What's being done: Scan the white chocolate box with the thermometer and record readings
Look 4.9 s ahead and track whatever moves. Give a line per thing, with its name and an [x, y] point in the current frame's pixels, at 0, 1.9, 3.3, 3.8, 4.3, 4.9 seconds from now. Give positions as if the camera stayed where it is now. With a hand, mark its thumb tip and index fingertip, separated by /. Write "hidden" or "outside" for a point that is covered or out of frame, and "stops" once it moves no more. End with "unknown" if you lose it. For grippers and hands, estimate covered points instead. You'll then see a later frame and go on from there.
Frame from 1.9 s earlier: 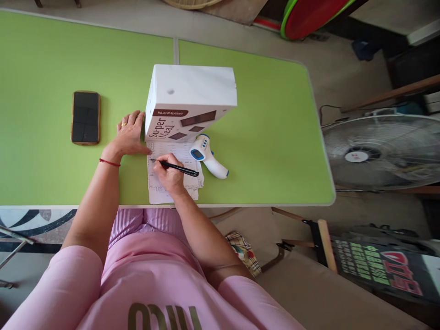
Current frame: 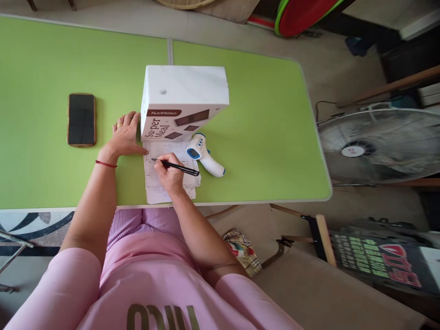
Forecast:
white chocolate meal box: [181, 103] hidden [170, 107] stops
white and blue infrared thermometer: [204, 155] [204, 155] [178, 150] [178, 151] [188, 151] [206, 148]
black pen: [177, 167] [169, 169] stops
right hand: [156, 160]/[158, 163] [177, 165]/[167, 152] [169, 153]/[167, 159] [170, 152]/[164, 157] [175, 155]/[176, 160] [193, 157]/[206, 145]

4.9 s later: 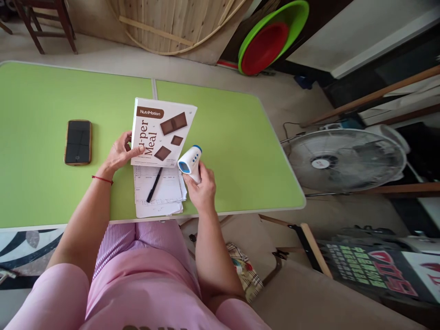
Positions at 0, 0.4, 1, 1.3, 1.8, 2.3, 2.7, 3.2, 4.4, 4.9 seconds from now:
black pen: [155, 184] [155, 184] [163, 178] [164, 184] [159, 184] [160, 184] [160, 184] [162, 184] stops
left hand: [145, 149]/[139, 136] [142, 149]/[136, 127] [138, 171]/[136, 135] stops
right hand: [183, 173]/[193, 162] [183, 174]/[185, 165] [162, 181]/[162, 182] [149, 180]/[149, 179] stops

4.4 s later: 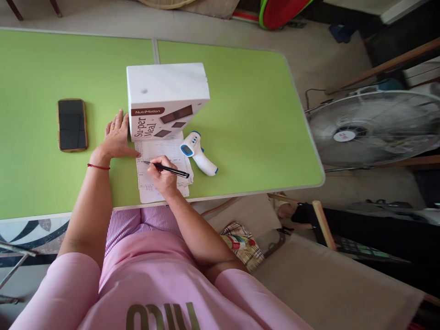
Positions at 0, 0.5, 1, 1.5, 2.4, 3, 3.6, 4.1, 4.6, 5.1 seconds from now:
white chocolate meal box: [166, 102] [166, 102] [166, 102] [165, 102] [159, 108] [160, 108] [161, 107] [158, 107] [163, 109] [162, 100]
white and blue infrared thermometer: [198, 154] [198, 154] [198, 154] [198, 154] [180, 155] [172, 153] [171, 151] [195, 149] [193, 150] [196, 155]
left hand: [138, 157]/[135, 115] [138, 158]/[135, 114] [139, 158]/[136, 114] [153, 134]/[141, 106] [149, 134]/[139, 121] [149, 136]/[141, 122] [148, 135]/[140, 120] [148, 134]/[140, 120] [146, 133]/[137, 113] [146, 131]/[133, 102]
right hand: [149, 164]/[149, 166] [148, 164]/[148, 164] [151, 161]/[152, 162] [177, 162]/[166, 151] [173, 159]/[163, 155] [164, 156]/[158, 155] [161, 154]/[160, 157] [180, 157]/[179, 157] [186, 157]/[192, 148] [157, 160]/[164, 158]

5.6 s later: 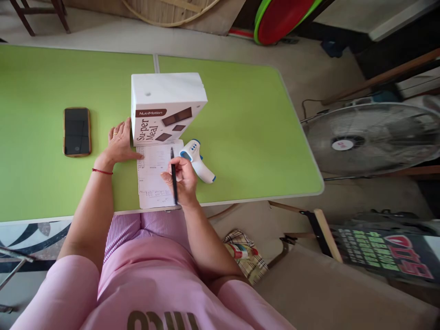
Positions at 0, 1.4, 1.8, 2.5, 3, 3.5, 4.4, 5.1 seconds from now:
white chocolate meal box: [166, 109] [166, 109] [166, 109] [166, 109] [166, 109] [166, 109] [166, 109] [151, 109]
black pen: [174, 177] [167, 176] [165, 176] [166, 177] [168, 177] [168, 176] [173, 174] [167, 171]
left hand: [142, 159]/[135, 118] [145, 165]/[137, 120] [145, 165]/[136, 120] [143, 164]/[136, 120] [144, 164]/[136, 120] [144, 164]/[136, 120] [146, 155]/[138, 115] [142, 128]/[128, 121]
right hand: [163, 170]/[164, 163] [146, 173]/[147, 173] [146, 173]/[147, 174] [147, 173]/[148, 174] [150, 171]/[151, 172] [149, 171]/[150, 173] [171, 165]/[163, 158] [166, 169]/[164, 161]

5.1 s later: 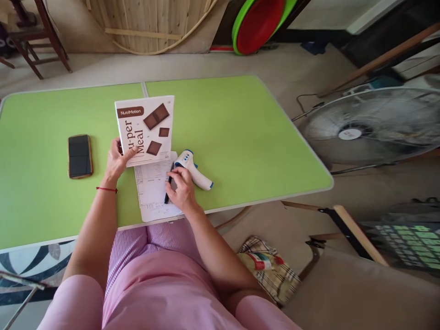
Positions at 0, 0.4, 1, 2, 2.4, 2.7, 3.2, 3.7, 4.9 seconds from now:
white chocolate meal box: [146, 130] [142, 131] [148, 133] [147, 133] [146, 132] [145, 132] [149, 126] [156, 131] [160, 129]
white and blue infrared thermometer: [193, 171] [190, 166] [158, 169] [157, 169] [177, 169] [195, 168] [194, 168] [199, 175] [199, 175]
left hand: [139, 147]/[127, 141] [139, 151]/[130, 141] [140, 151]/[136, 141] [140, 151]/[137, 140] [139, 150]/[135, 139] [138, 151]/[130, 142] [143, 152]/[133, 134] [146, 164]/[136, 142] [146, 173]/[136, 140]
right hand: [168, 182]/[165, 174] [187, 173]/[192, 165] [153, 172]/[155, 175] [151, 171]/[155, 176] [167, 173]/[170, 176] [184, 172]/[184, 175] [189, 175]/[195, 166] [164, 182]/[167, 173] [148, 189]/[150, 190]

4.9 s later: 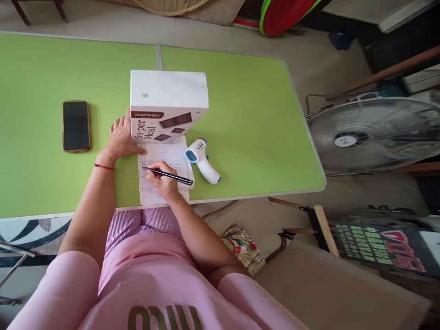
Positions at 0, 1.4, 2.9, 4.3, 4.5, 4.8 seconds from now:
left hand: [144, 154]/[137, 116] [144, 155]/[138, 115] [145, 155]/[137, 115] [149, 142]/[140, 116] [151, 138]/[140, 115] [150, 134]/[134, 116]
right hand: [146, 171]/[147, 172] [144, 171]/[146, 173] [148, 170]/[150, 172] [177, 165]/[167, 153] [172, 167]/[164, 158] [165, 167]/[163, 160]

